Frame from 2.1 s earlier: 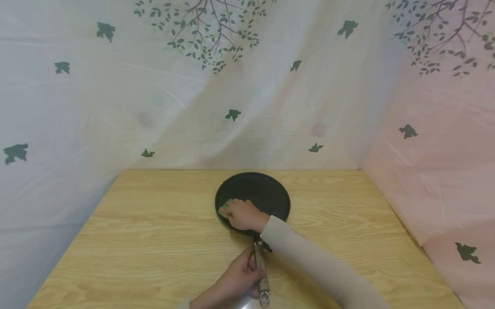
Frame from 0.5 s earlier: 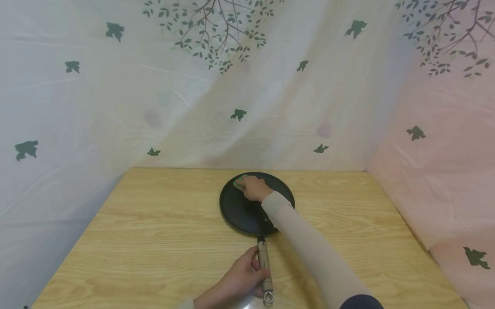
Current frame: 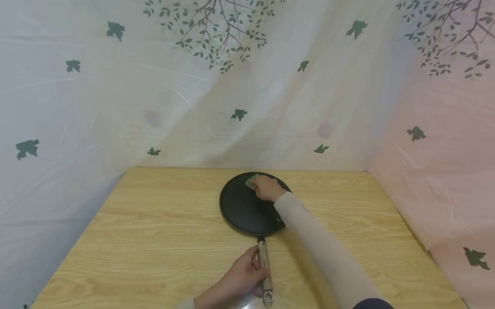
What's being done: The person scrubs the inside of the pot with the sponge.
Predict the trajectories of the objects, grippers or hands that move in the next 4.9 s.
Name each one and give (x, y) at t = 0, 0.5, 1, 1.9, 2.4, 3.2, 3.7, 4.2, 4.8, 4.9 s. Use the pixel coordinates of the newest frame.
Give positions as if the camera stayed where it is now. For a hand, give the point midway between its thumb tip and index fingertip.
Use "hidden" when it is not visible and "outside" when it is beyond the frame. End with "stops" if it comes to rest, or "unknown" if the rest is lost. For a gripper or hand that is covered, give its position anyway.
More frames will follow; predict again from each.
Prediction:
green sponge: (254, 182) (268, 187) (275, 192) (279, 209) (275, 215) (258, 214) (246, 207) (241, 198) (245, 191) (248, 189)
right hand: (252, 184) (267, 188) (275, 195) (279, 213) (273, 222) (254, 222) (243, 214) (239, 205) (243, 194) (245, 193)

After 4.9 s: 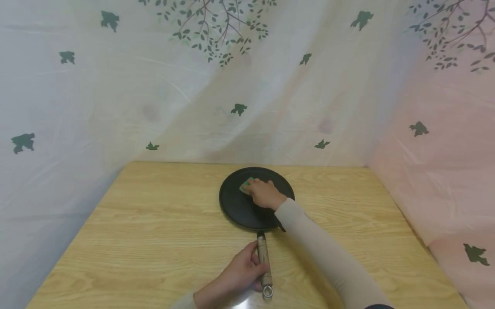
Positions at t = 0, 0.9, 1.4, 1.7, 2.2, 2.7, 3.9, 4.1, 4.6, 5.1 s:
green sponge: (248, 185) (271, 190) (277, 198) (276, 203) (270, 210) (256, 210) (255, 188) (262, 188) (271, 197) (269, 203)
right hand: (245, 189) (270, 193) (275, 202) (275, 210) (268, 218) (253, 217) (254, 192) (260, 192) (270, 200) (266, 209)

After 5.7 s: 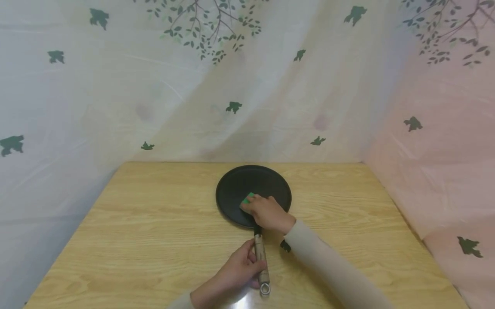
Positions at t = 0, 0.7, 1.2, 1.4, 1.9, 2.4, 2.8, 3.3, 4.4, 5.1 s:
green sponge: (249, 203) (255, 185) (262, 186) (262, 189) (259, 198) (247, 207) (234, 209) (227, 198) (245, 176) (263, 183)
right hand: (246, 209) (253, 190) (262, 192) (262, 194) (262, 204) (250, 214) (237, 217) (226, 204) (244, 179) (262, 185)

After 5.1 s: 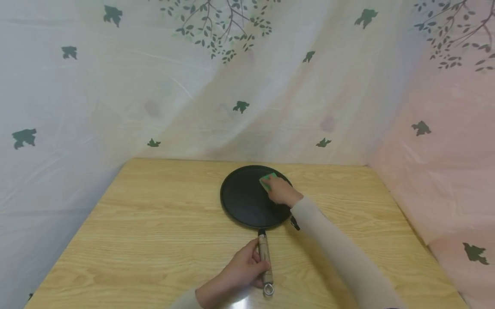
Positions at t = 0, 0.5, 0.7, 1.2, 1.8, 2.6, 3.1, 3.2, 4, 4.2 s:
green sponge: (268, 182) (270, 190) (268, 194) (257, 202) (237, 203) (231, 191) (237, 179) (242, 176) (269, 180) (271, 182)
right hand: (266, 185) (268, 194) (266, 199) (256, 209) (236, 210) (230, 194) (237, 183) (240, 180) (267, 181) (270, 184)

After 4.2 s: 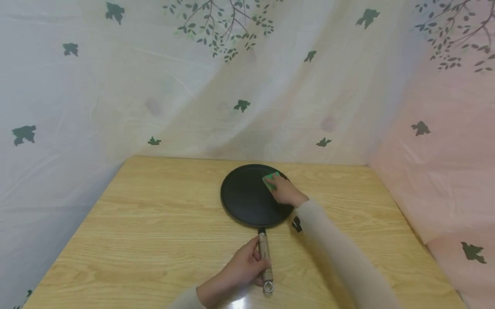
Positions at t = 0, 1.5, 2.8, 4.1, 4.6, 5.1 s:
green sponge: (271, 181) (253, 202) (234, 184) (268, 177) (272, 182) (268, 193)
right hand: (270, 183) (251, 210) (232, 189) (266, 180) (270, 186) (267, 200)

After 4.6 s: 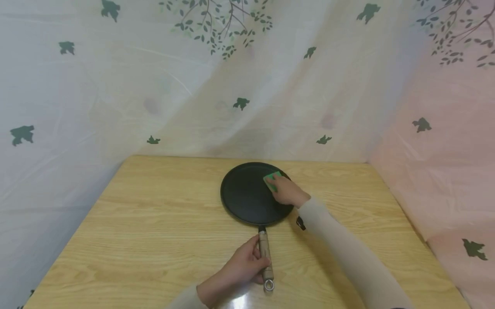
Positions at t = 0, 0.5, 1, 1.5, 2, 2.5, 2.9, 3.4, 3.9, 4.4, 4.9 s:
green sponge: (272, 180) (268, 191) (261, 197) (246, 202) (235, 199) (232, 189) (236, 180) (247, 172) (257, 173) (261, 174) (264, 174)
right hand: (270, 184) (267, 199) (259, 205) (244, 210) (233, 205) (230, 194) (234, 184) (244, 176) (255, 176) (260, 176) (262, 177)

